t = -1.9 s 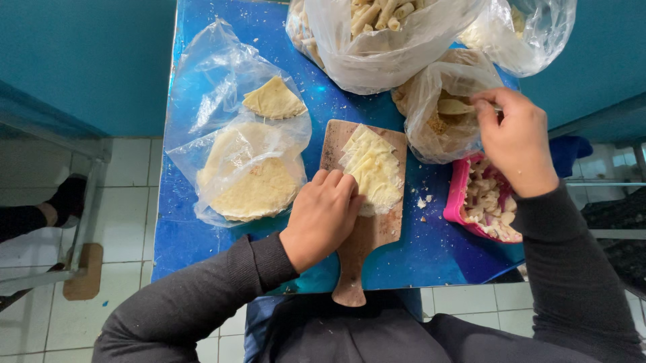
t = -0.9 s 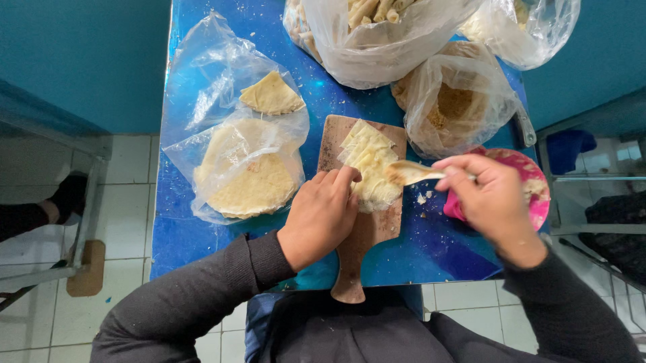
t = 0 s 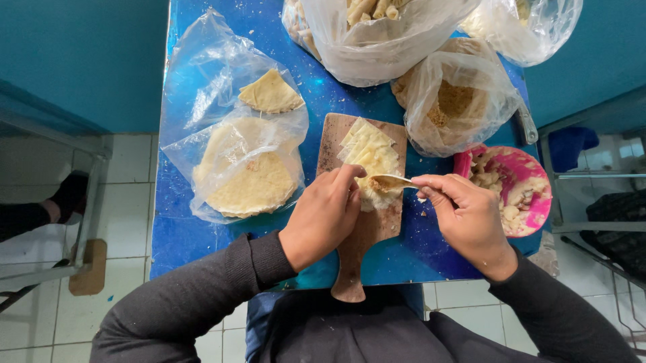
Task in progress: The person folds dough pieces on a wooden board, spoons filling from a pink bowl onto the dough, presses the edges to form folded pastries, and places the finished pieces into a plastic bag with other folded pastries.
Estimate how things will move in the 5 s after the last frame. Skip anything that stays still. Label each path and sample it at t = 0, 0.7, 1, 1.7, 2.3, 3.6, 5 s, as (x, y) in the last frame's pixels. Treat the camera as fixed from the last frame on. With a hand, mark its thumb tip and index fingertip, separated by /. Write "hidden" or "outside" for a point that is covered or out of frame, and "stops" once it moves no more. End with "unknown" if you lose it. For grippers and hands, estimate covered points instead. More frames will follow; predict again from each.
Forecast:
small cream plastic spoon: (400, 183) (401, 182) (472, 124) (443, 108) stops
left hand: (357, 192)/(361, 173) (359, 192)/(364, 170) (358, 193)/(363, 170) (364, 194)/(369, 167) (369, 199)/(373, 172) (366, 225)/(367, 195) (359, 190)/(371, 187)
right hand: (427, 188)/(418, 179) (430, 186)/(422, 177) (505, 131)/(494, 124) (395, 198)/(401, 195) (397, 191)/(399, 183) (385, 194)/(385, 187) (383, 186)/(382, 180)

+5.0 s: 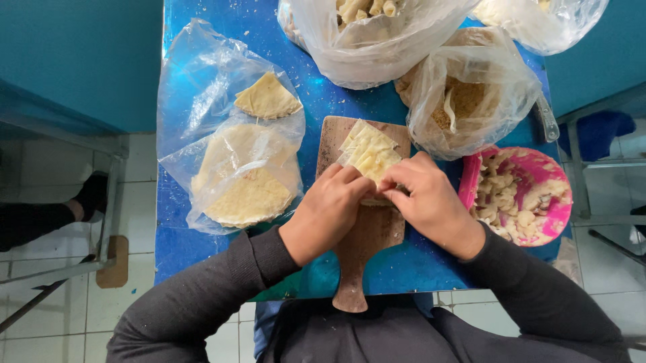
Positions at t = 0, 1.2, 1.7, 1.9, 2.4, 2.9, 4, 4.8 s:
left hand: (361, 196)/(372, 194) (358, 200)/(366, 192) (360, 196)/(364, 190) (357, 200)/(362, 193) (362, 197)/(364, 186) (363, 191)/(363, 187) (350, 191)/(349, 176) (375, 191)/(372, 178)
right hand: (386, 191)/(385, 185) (383, 194)/(380, 186) (384, 194)/(378, 189) (381, 194)/(379, 188) (379, 192)/(379, 186) (377, 187)/(379, 183) (390, 178)/(382, 181) (390, 196)/(387, 180)

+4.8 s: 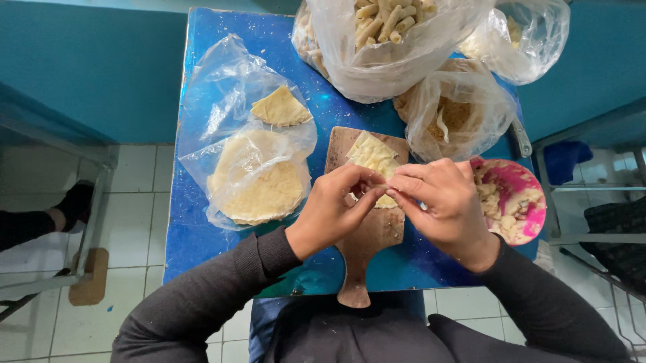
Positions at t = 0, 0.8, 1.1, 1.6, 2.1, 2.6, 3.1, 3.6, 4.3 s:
small cream plastic spoon: (442, 123) (442, 123) (442, 123) (442, 123) (442, 123) (442, 123) (442, 123) (450, 109) (463, 108)
thin pale yellow dough wrapper: (386, 187) (386, 195) (384, 202) (390, 215) (394, 219) (392, 218) (424, 146) hidden hidden
left hand: (380, 191)/(377, 180) (378, 199)/(390, 182) (384, 208)/(392, 196) (388, 217)/(396, 207) (389, 220)/(400, 195) (384, 217)/(394, 193) (411, 156)/(403, 120) (419, 15)/(413, 12) (377, 220)/(363, 143)
right hand: (394, 195)/(393, 180) (425, 221)/(442, 190) (454, 231)/(467, 211) (462, 240)/(474, 224) (441, 245)/(435, 220) (427, 243)/(405, 218) (463, 167)/(465, 140) (458, 126)/(454, 110) (463, 107)/(459, 101)

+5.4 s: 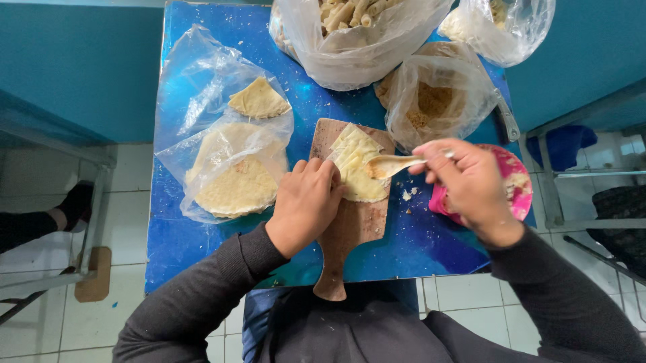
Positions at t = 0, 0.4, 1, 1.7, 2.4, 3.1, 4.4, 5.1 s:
small cream plastic spoon: (400, 163) (375, 186) (434, 116) stops
thin pale yellow dough wrapper: (363, 174) (363, 174) (363, 177) (361, 181) (363, 178) (362, 172) (361, 162) (359, 153)
left hand: (342, 188)/(333, 180) (339, 186)/(329, 177) (354, 186)/(349, 168) (345, 190)/(356, 179) (344, 189)/(350, 182) (348, 179)/(349, 176) (342, 169)/(349, 165) (341, 166)/(350, 155)
right hand: (428, 154)/(417, 153) (404, 207)/(385, 193) (394, 182)/(399, 175) (373, 189)/(374, 179) (369, 194)/(373, 188) (368, 185)/(364, 177) (370, 167)/(365, 162) (375, 166)/(361, 154)

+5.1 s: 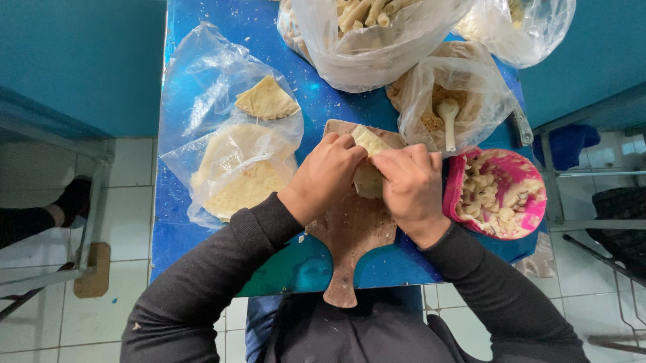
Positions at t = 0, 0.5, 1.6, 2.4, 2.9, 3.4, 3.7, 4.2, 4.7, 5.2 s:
small cream plastic spoon: (449, 119) (449, 119) (455, 94) (445, 137) (383, 185) (460, 116) (446, 118) stops
thin pale yellow dough wrapper: (368, 155) (355, 146) hidden hidden hidden hidden hidden hidden hidden hidden
left hand: (350, 168)/(360, 158) (356, 167)/(355, 140) outside (346, 174)/(340, 167) (347, 175)/(342, 169) (355, 175)/(353, 167) (362, 178)/(374, 156) (361, 183)/(372, 164) (356, 182)/(366, 178) (362, 182)/(364, 175)
right hand: (386, 170)/(372, 158) (397, 157)/(396, 136) (460, 98)/(462, 94) (485, 127)/(470, 127) (411, 211)/(390, 196) (455, 140)/(461, 120) (391, 184)/(397, 177) (393, 172)/(394, 165) (405, 184)/(395, 174) (385, 172)/(388, 171)

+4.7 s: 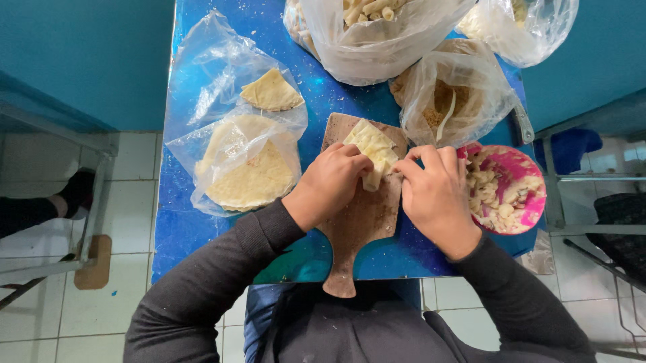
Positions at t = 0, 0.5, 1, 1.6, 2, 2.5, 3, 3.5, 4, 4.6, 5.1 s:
thin pale yellow dough wrapper: (376, 166) (377, 165) (380, 158) (379, 154) (376, 154) (373, 154) (372, 151) (374, 145) (369, 135) (391, 155) (393, 166)
left hand: (358, 175)/(367, 172) (364, 175)/(366, 168) (363, 163)/(366, 162) (366, 160)/(367, 160) (364, 159)/(366, 155) (361, 158)/(363, 155) (362, 152)/(363, 154) (368, 151)/(365, 149) (361, 155)/(367, 126) (385, 160)/(398, 144) (384, 165)/(394, 153)
right hand: (406, 177)/(396, 168) (387, 165)/(389, 165) (388, 165)/(382, 159) (387, 160)/(381, 151) (387, 158)/(380, 153) (385, 161)/(379, 158) (385, 152)/(380, 148) (387, 151)/(379, 148) (389, 143)/(377, 129) (448, 141)/(446, 130) (509, 177)/(482, 163)

